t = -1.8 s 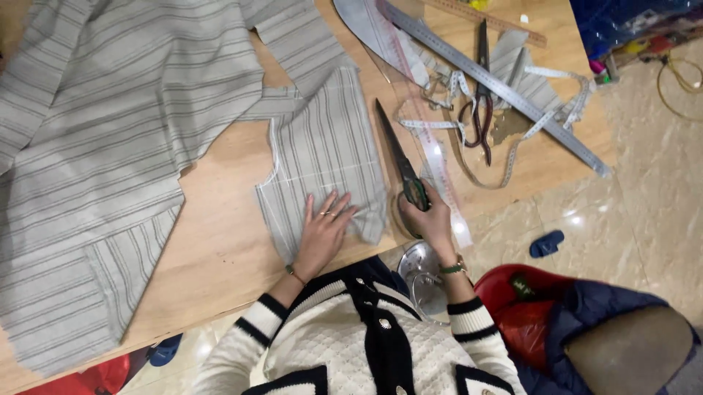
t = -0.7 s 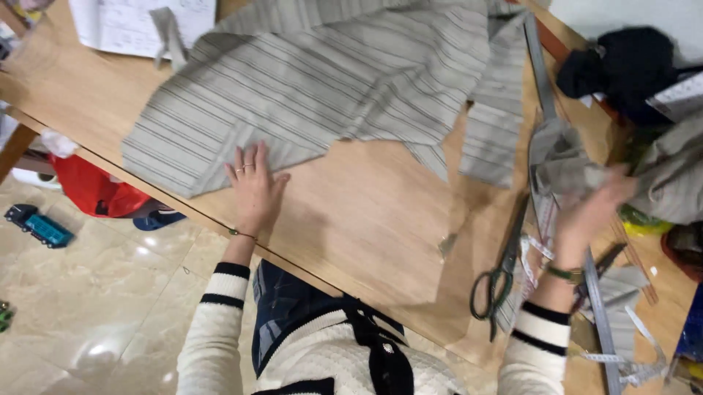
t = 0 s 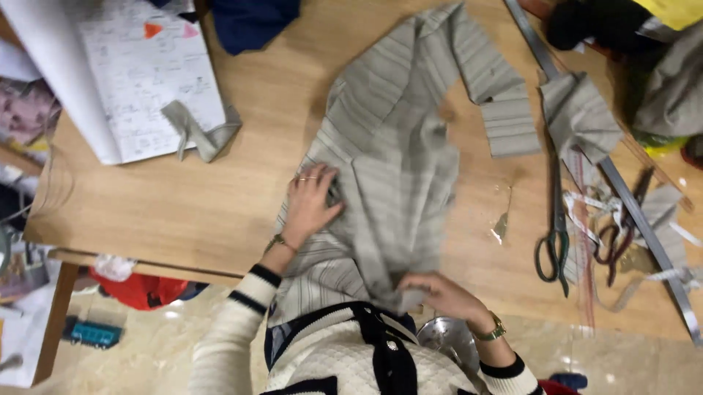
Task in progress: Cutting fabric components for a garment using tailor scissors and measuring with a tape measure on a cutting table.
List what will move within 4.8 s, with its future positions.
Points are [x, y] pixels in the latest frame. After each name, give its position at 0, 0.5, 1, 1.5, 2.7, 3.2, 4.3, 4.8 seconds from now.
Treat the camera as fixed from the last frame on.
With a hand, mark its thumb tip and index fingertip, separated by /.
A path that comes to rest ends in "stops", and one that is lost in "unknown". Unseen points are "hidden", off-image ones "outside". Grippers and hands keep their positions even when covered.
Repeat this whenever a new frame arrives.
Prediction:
large grey striped fabric: [379, 176] [350, 178] [351, 180] [392, 170] [374, 145] [376, 147] [379, 184] [344, 181]
left hand: [341, 200]/[332, 172] [219, 150]/[210, 150] [323, 92]/[310, 69] [345, 34]/[342, 39] [278, 92]/[245, 70] [270, 256]/[239, 246] [168, 310]/[159, 271] [133, 152]/[103, 100]
right hand: [413, 299]/[396, 294] [479, 280]/[443, 269] [394, 144]/[394, 134] [443, 68]/[456, 56] [496, 139]/[517, 115] [466, 253]/[474, 240] [538, 300]/[533, 299] [676, 135]/[674, 139]

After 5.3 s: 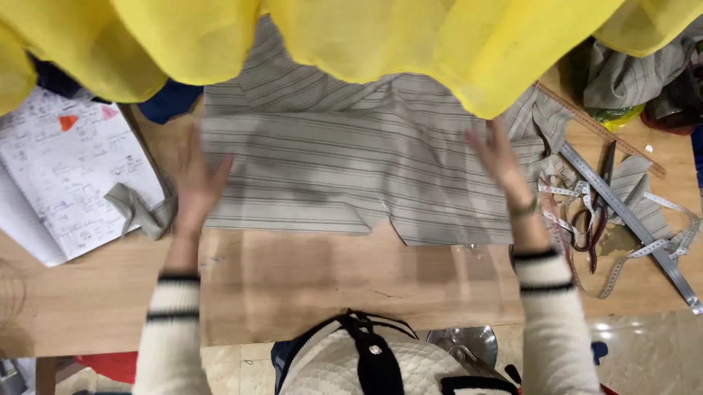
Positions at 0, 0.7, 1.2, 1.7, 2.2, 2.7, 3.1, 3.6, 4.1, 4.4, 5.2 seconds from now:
large grey striped fabric: [357, 154] [356, 158] [333, 168] [313, 256] [328, 232] [338, 220] [330, 206] [325, 210] [320, 212] [335, 206] [243, 207]
chalk-marked striped fabric panel: [549, 118] [549, 118] [549, 118] [549, 118] [549, 118] [549, 118] [549, 118] [549, 118] [549, 118] [549, 118] [472, 130]
left hand: [232, 155]/[196, 127] [186, 217]/[184, 216] [155, 231]/[153, 225] [71, 390]/[68, 382] [256, 230]/[252, 214] [296, 240]/[293, 238] [269, 104]/[261, 92] [280, 207]/[254, 183] [293, 206]/[274, 185] [289, 136]/[274, 114] [332, 242]/[317, 210]
right hand: [455, 118]/[478, 87] [504, 238]/[505, 238] [484, 243]/[484, 243] [590, 297]/[584, 300] [443, 206]/[448, 193] [449, 135]/[458, 129] [399, 179]/[404, 156] [400, 223]/[403, 200] [413, 213]/[421, 189] [407, 168]/[416, 147] [531, 92]/[520, 91]

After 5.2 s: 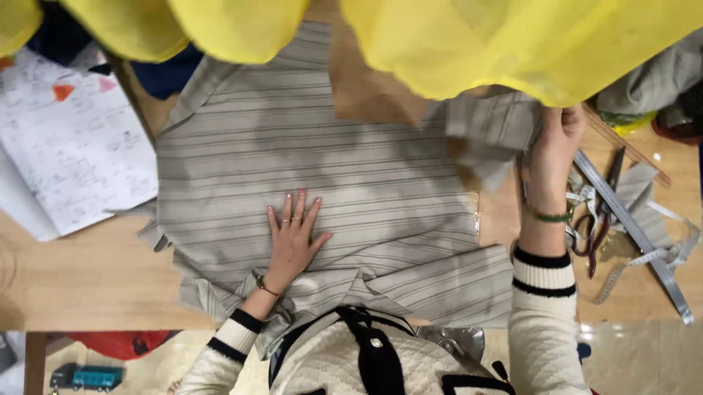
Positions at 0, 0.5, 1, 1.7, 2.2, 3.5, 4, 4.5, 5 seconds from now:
chalk-marked striped fabric panel: [494, 129] [361, 171] [355, 170] [359, 194] [330, 180] [330, 173] [330, 180] [330, 179] [337, 171]
left hand: [332, 233]/[319, 200] [260, 198]/[279, 191] [275, 206]/[274, 216] [255, 196]/[258, 182] [221, 216]/[226, 199] [300, 227]/[308, 217] [277, 253]/[261, 238] [259, 125]/[256, 100] [289, 82]/[280, 55]
right hand: [555, 93]/[543, 90] [428, 153]/[434, 145] [406, 178]/[411, 172] [444, 194]/[459, 171] [421, 218]/[413, 202] [436, 176]/[430, 179] [466, 239]/[477, 239] [416, 153]/[425, 135] [442, 147]/[451, 138]

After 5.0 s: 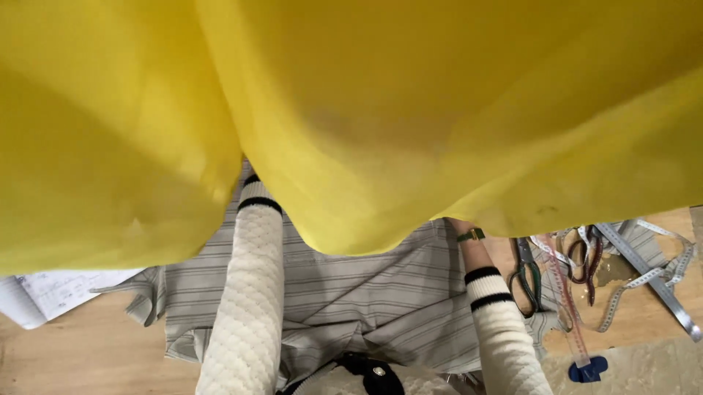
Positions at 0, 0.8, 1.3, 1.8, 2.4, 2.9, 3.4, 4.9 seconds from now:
chalk-marked striped fabric panel: [326, 214] [336, 201] [336, 201] [352, 212] [350, 215] [355, 213] [355, 212] [357, 219]
left hand: [270, 133]/[260, 109] [238, 260]/[214, 235] [268, 252]/[246, 247] [281, 249]/[269, 250] [281, 253]/[263, 249] [287, 252]/[268, 249] [288, 252]/[268, 248] [285, 264]/[268, 255]
right hand: [427, 181]/[435, 171] [400, 345]/[404, 336] [450, 257]/[452, 254] [443, 258]/[449, 263] [442, 216]/[450, 220] [453, 215]/[458, 218] [452, 212]/[458, 210] [457, 214]/[461, 217]

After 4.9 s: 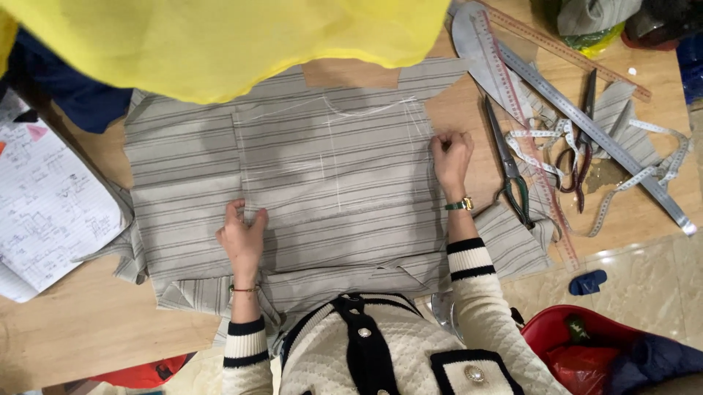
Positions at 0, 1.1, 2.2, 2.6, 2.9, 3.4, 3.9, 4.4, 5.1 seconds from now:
left hand: [263, 212]/[244, 206] [264, 211]/[245, 202] [262, 216]/[246, 204] [262, 216]/[246, 203] [260, 215]/[245, 202] [262, 215]/[244, 202] [261, 216]/[245, 203] [294, 198]/[273, 190] [319, 136]/[301, 116]
right hand: [435, 139]/[440, 142] [459, 152]/[458, 149] [435, 191]/[440, 195] [431, 193]/[435, 197] [429, 195]/[435, 197] [434, 190]/[440, 191] [437, 190]/[447, 177] [381, 181]/[396, 155] [388, 176]/[405, 151]

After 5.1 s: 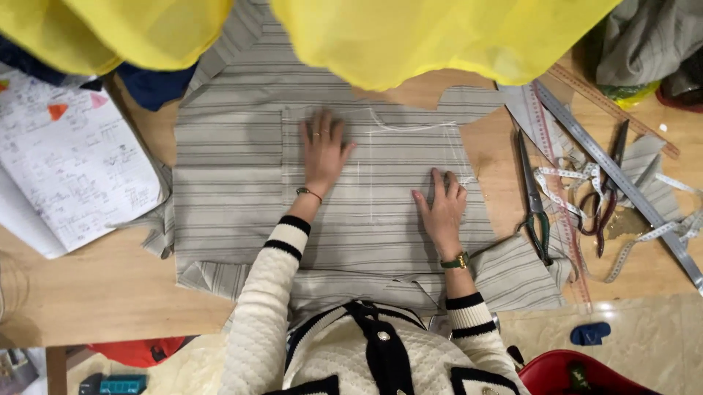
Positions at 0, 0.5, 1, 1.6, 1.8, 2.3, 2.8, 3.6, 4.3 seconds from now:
large grey striped fabric: [335, 241] [335, 241] [335, 241] [335, 241] [335, 241] [334, 269] [334, 329] [338, 322] [326, 316]
left hand: [355, 143]/[341, 122] [371, 142]/[364, 124] [378, 155]/[368, 130] [405, 218]/[402, 185] [375, 247]/[374, 217] [301, 336]/[294, 318] [212, 382]/[214, 382] [228, 354]/[242, 335] [239, 343]/[231, 334]
right hand: [415, 191]/[435, 170] [415, 191]/[436, 170] [435, 197]/[462, 178] [416, 184]/[435, 161] [448, 206]/[469, 185] [434, 304]/[450, 285] [487, 353]/[483, 352] [444, 367]/[440, 364] [428, 349]/[424, 341]

